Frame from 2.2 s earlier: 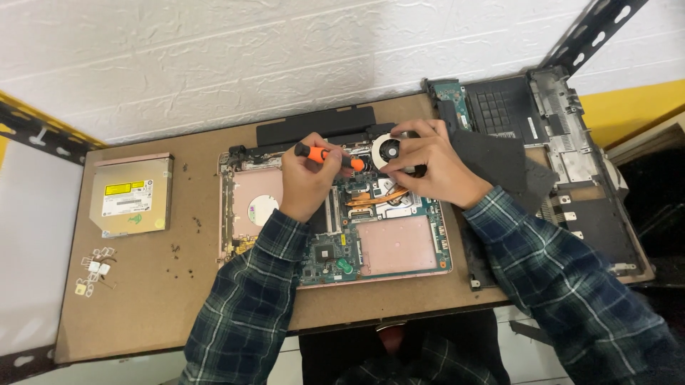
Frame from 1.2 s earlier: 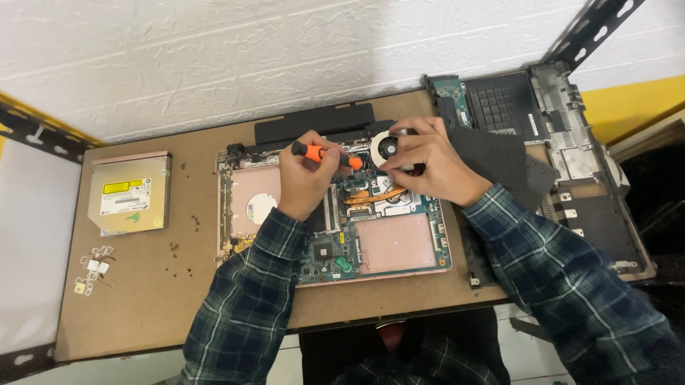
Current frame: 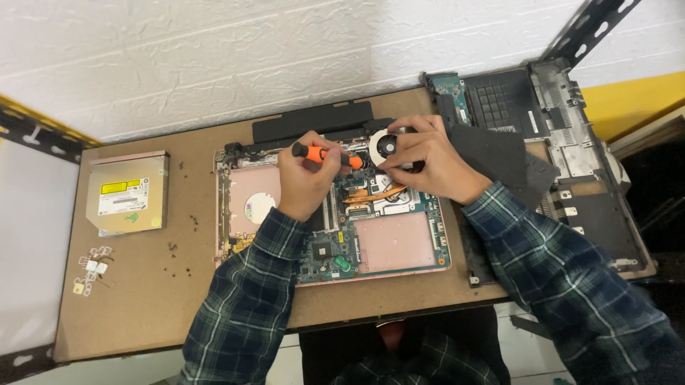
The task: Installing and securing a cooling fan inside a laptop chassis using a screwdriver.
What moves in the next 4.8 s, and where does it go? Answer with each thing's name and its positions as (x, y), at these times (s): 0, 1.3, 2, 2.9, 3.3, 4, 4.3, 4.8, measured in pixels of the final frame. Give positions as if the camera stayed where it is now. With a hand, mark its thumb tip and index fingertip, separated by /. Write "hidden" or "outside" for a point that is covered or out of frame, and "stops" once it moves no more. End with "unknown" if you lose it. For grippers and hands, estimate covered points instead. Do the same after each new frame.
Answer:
orange and black screwdriver: (331, 157) (332, 156) (334, 157) (358, 150) (361, 141) (363, 131) (354, 126) (330, 132)
left hand: (341, 151)/(338, 157) (342, 149)/(340, 156) (343, 151)/(339, 157) (368, 150)/(368, 147) (374, 147)/(363, 131) (377, 142)/(374, 124) (369, 136)/(364, 120) (347, 137)/(339, 124)
right hand: (388, 168)/(382, 169) (388, 169)/(384, 169) (388, 167)/(384, 169) (388, 170)/(384, 168) (388, 170)/(385, 167) (388, 162)/(382, 151) (384, 171)/(382, 165) (386, 166)/(379, 158)

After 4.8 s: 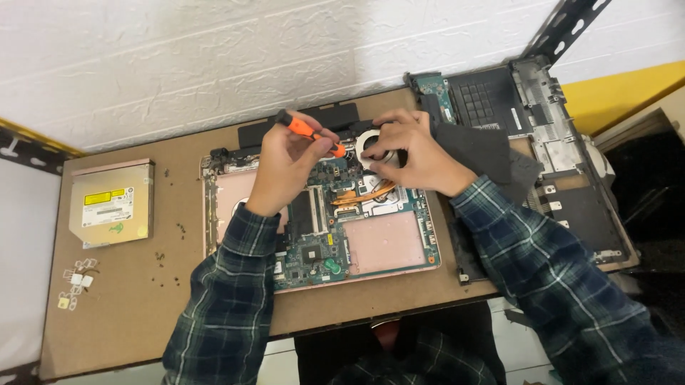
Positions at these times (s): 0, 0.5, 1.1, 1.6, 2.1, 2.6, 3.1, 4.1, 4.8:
orange and black screwdriver: (315, 136) (318, 140) (319, 141) (316, 139) (315, 139) (312, 138) (303, 135) (295, 131) (302, 138)
left hand: (331, 140)/(323, 127) (336, 144)/(328, 132) (337, 146)/(329, 134) (332, 144)/(325, 134) (332, 144)/(324, 131) (325, 142)/(319, 130) (320, 138)/(311, 126) (311, 130)/(304, 121) (318, 139)/(312, 129)

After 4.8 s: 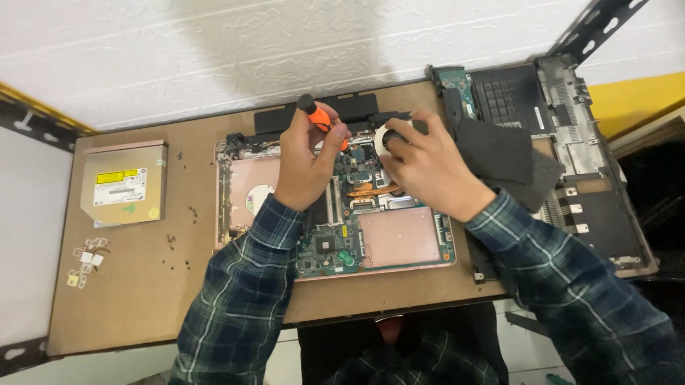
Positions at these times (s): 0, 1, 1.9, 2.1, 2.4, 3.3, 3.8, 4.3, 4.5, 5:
orange and black screwdriver: (325, 125) (325, 125) (336, 131) (334, 130) (335, 130) (350, 138) (350, 139) (347, 137) (345, 135) (343, 133)
left hand: (342, 127)/(336, 116) (343, 126)/(335, 117) (354, 132)/(346, 122) (351, 131)/(343, 120) (353, 131)/(345, 121) (368, 141)/(358, 128) (369, 142)/(358, 128) (366, 140)/(355, 127) (363, 137)/(350, 124) (363, 136)/(348, 124)
right hand: (379, 157)/(387, 163) (386, 161)/(385, 162) stops

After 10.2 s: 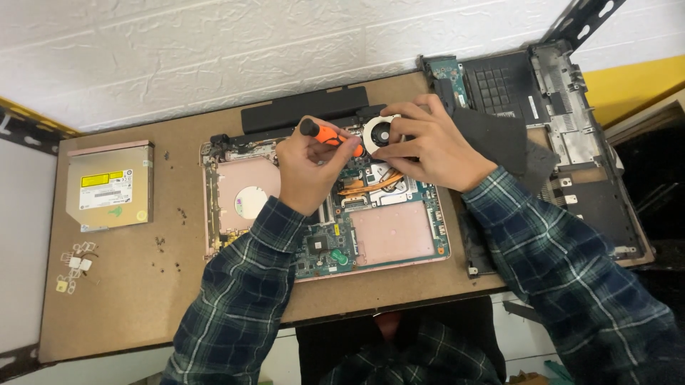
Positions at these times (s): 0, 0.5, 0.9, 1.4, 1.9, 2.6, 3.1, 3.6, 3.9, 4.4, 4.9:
orange and black screwdriver: (335, 139) (343, 144) (322, 129) (317, 126) (315, 124) (319, 128) (330, 135) (334, 137) (332, 137) (333, 137) (315, 127)
left hand: (358, 140)/(341, 130) (365, 146)/(352, 140) (345, 132)/(327, 124) (339, 126)/(320, 118) (338, 126)/(319, 117) (340, 130)/(320, 121) (355, 137)/(334, 125) (358, 139)/(339, 129) (356, 138)/(337, 129) (356, 137)/(337, 127) (339, 126)/(320, 119)

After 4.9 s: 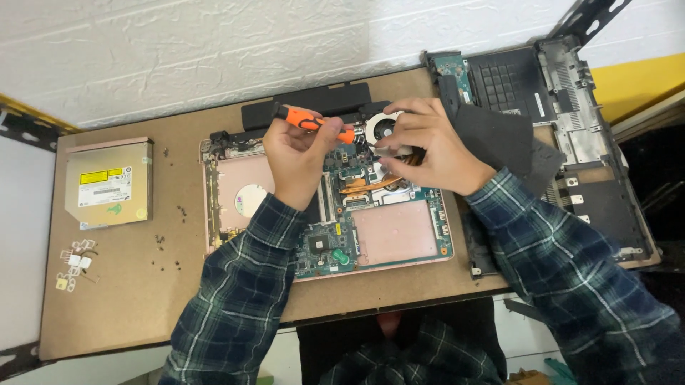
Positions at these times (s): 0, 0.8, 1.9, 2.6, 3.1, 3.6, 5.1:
orange and black screwdriver: (316, 124) (318, 125) (324, 145) (355, 152) (354, 154) (354, 149) (317, 129)
left hand: (341, 123)/(321, 116) (345, 124)/(325, 115) (342, 140)/(342, 130) (376, 162)/(376, 164) (378, 160)/(375, 158) (377, 167)/(379, 166) (350, 131)/(339, 118)
right hand: (380, 158)/(381, 152) (382, 151)/(383, 153) (382, 152)/(385, 156) (382, 156)/(386, 164) (383, 155)/(387, 160) (379, 156)/(387, 165) (392, 138)/(391, 142)

